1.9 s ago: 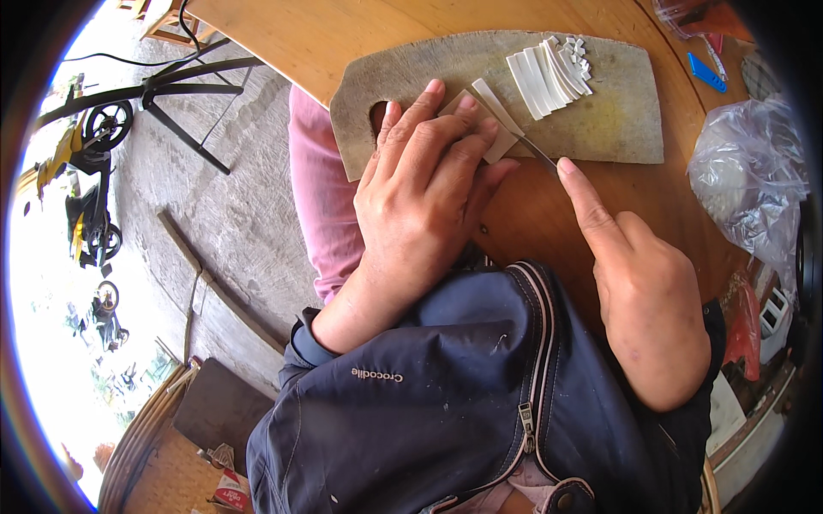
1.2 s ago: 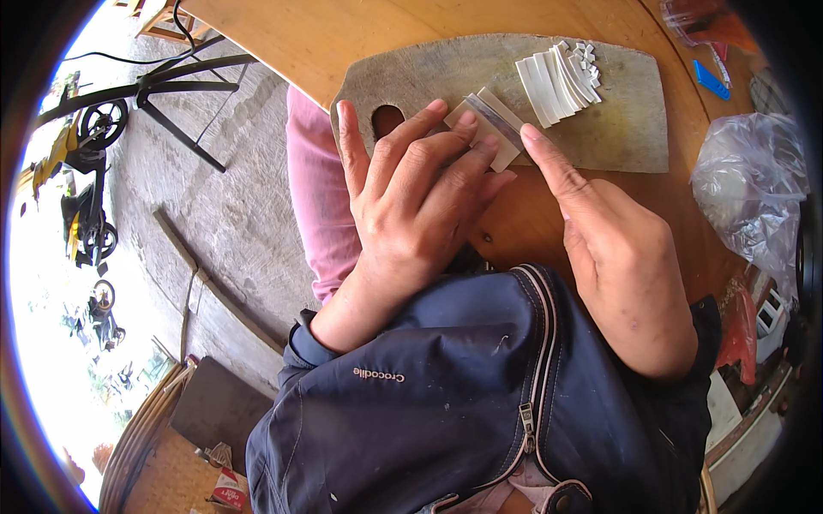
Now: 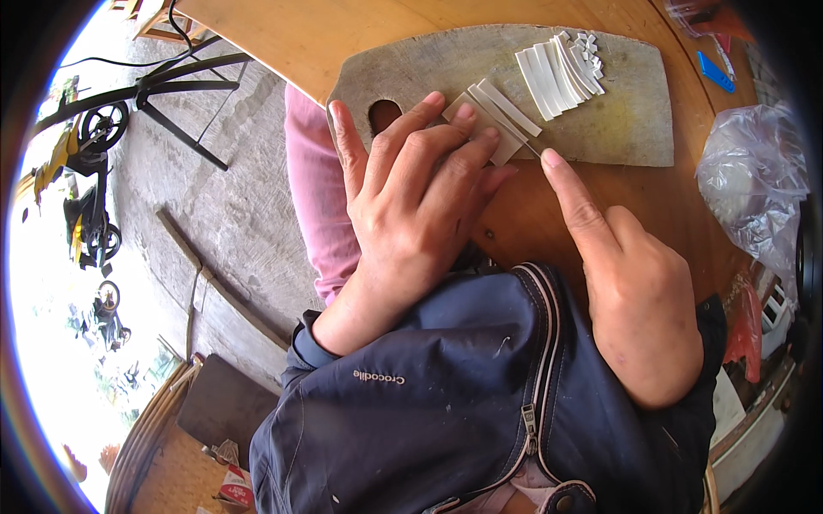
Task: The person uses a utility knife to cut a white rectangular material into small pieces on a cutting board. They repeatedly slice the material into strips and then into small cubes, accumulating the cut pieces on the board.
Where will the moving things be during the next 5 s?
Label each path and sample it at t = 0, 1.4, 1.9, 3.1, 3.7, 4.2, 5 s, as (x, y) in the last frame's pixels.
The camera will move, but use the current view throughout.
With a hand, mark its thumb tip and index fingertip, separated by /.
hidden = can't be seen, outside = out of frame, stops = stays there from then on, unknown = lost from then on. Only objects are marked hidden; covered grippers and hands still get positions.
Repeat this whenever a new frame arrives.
utility knife with blue handle: (527, 145) (510, 125) (495, 116) (499, 123) (478, 111) (509, 144) (574, 163)
left hand: (493, 171)/(488, 137) (510, 165)/(494, 135) (506, 160)/(491, 131) (496, 168)/(492, 134) (487, 160)/(483, 134) (485, 158)/(478, 136) (489, 165)/(490, 132)
right hand: (603, 251)/(547, 159) (591, 216)/(530, 131) (573, 224)/(513, 127) (584, 225)/(516, 130) (560, 219)/(494, 128) (573, 249)/(524, 158) (642, 259)/(596, 167)

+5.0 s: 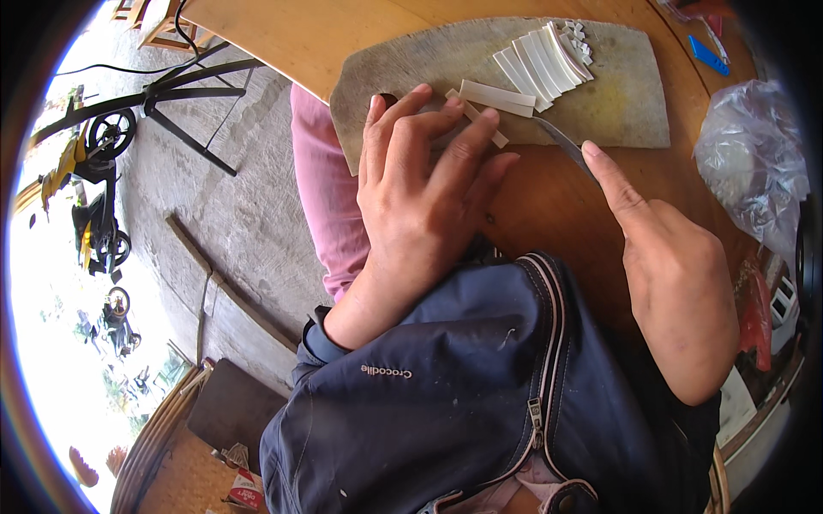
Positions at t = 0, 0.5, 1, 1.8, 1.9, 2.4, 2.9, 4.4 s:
utility knife with blue handle: (571, 148) (545, 117) (532, 109) (519, 114) (515, 112) (523, 110) (541, 120) (516, 121)
narrow white strip: (496, 103) (513, 93) stops
left hand: (489, 155)/(488, 121) (472, 139)/(464, 116) (477, 122)/(470, 112) (473, 130)/(484, 103) (471, 134)/(483, 104) (476, 134)/(485, 103) (482, 134)/(485, 106) (477, 135)/(479, 114)
right hand: (644, 241)/(591, 149) (610, 199)/(558, 114) (593, 191)/(539, 100) (592, 190)/(531, 107) (592, 186)/(529, 109) (609, 181)/(539, 108) (609, 175)/(555, 117) (602, 194)/(532, 123)

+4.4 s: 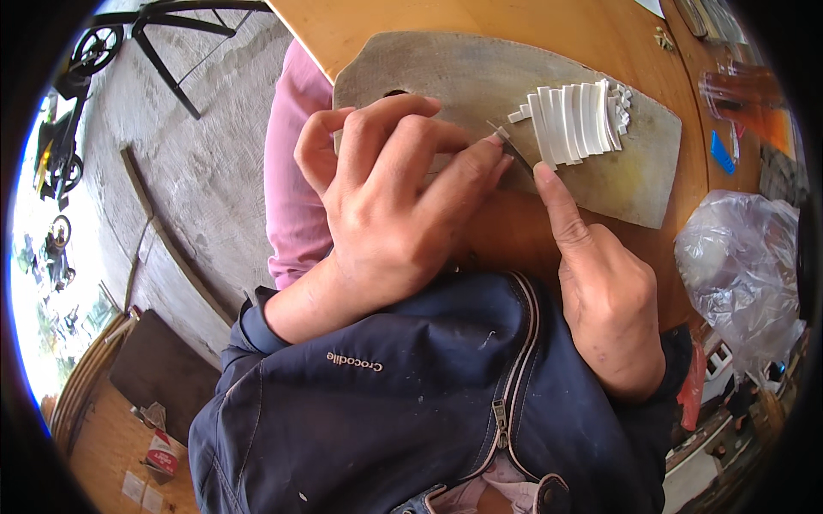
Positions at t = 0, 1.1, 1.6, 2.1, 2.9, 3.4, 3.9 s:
utility knife with blue handle: (523, 161) (527, 167) (530, 171) (524, 162) (524, 171) (525, 179) (532, 173)
white rectangular sheet: (491, 141) (484, 152) (488, 147) (487, 145) (487, 151) (485, 155) (490, 159)
left hand: (478, 163)/(493, 146) (469, 182)/(487, 153) (475, 175)/(496, 151) (472, 179)/(486, 157) (472, 181)/(482, 156) (474, 179)/(479, 157) (478, 184)/(481, 164)

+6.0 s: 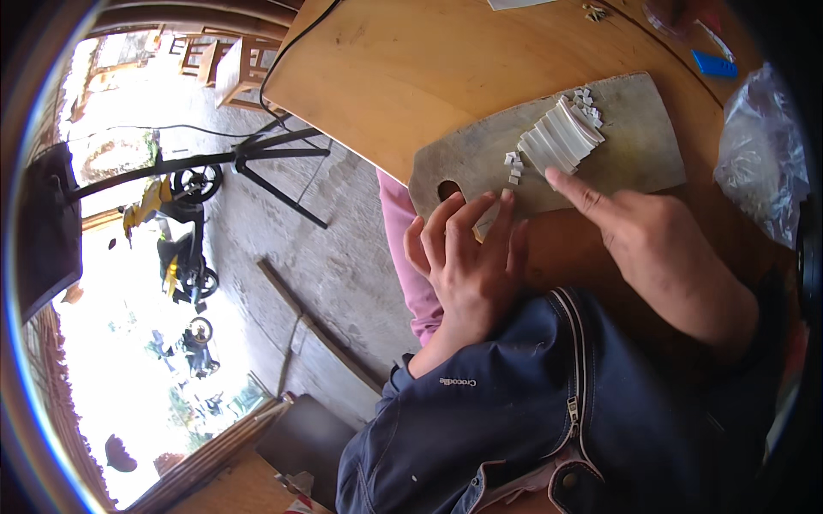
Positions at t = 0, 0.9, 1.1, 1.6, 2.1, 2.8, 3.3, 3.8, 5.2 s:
utility knife with blue handle: (543, 173) (546, 115) (565, 111) (542, 125) (526, 166) (546, 144) (541, 163) (543, 164) (543, 179)
narrow white strip: (539, 157) (539, 157) (545, 169) (524, 171) (474, 187) (509, 178) (507, 172) (513, 171) (512, 179)
left hand: (518, 229)/(507, 196) (529, 179)/(501, 141) (508, 164)/(494, 148) (483, 177)/(472, 166) (453, 199)/(436, 198) (503, 188)/(487, 177) (503, 192)/(507, 177) (501, 201)/(512, 174) (498, 212)/(512, 177)
right hand: (611, 225)/(557, 172) (614, 169)/(571, 112) (615, 169)/(573, 112) (603, 176)/(560, 125) (590, 216)/(547, 169) (605, 193)/(558, 133) (606, 216)/(553, 153) (608, 220)/(556, 159) (613, 244)/(559, 182)

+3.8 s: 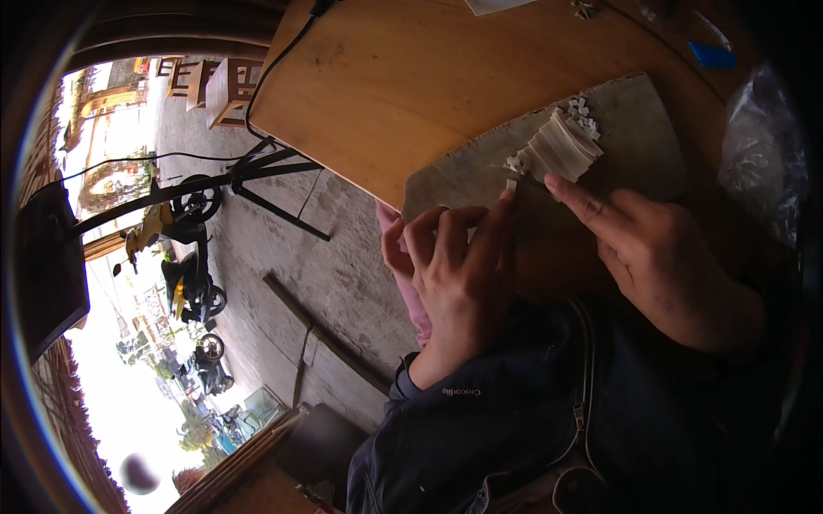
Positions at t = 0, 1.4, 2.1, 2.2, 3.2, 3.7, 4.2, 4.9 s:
utility knife with blue handle: (538, 185) (539, 199) (542, 197) (540, 196) (548, 186) (556, 188) (568, 189) (573, 187)
left hand: (497, 223)/(507, 198) (495, 235)/(507, 201) (499, 234)/(504, 203) (499, 233)/(504, 203) (514, 209)/(503, 211) (528, 228)/(518, 201) (542, 239)/(526, 199) (552, 238)/(526, 197)
right hand: (608, 235)/(551, 181) (614, 259)/(555, 204) (617, 256)/(557, 199) (616, 256)/(556, 199) (621, 248)/(560, 186) (627, 237)/(561, 183) (630, 234)/(563, 179) (632, 229)/(564, 178)

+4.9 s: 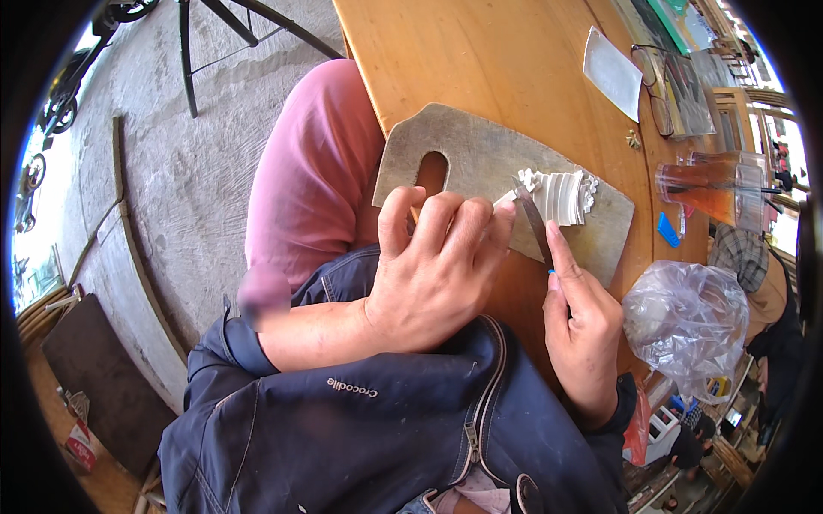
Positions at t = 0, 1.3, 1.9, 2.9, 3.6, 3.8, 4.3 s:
left hand: (482, 254)/(504, 208) (478, 253)/(499, 207) (476, 249)/(497, 210) (488, 223)/(495, 211) (484, 253)/(509, 205) (484, 254)/(510, 202) (480, 248)/(508, 202)

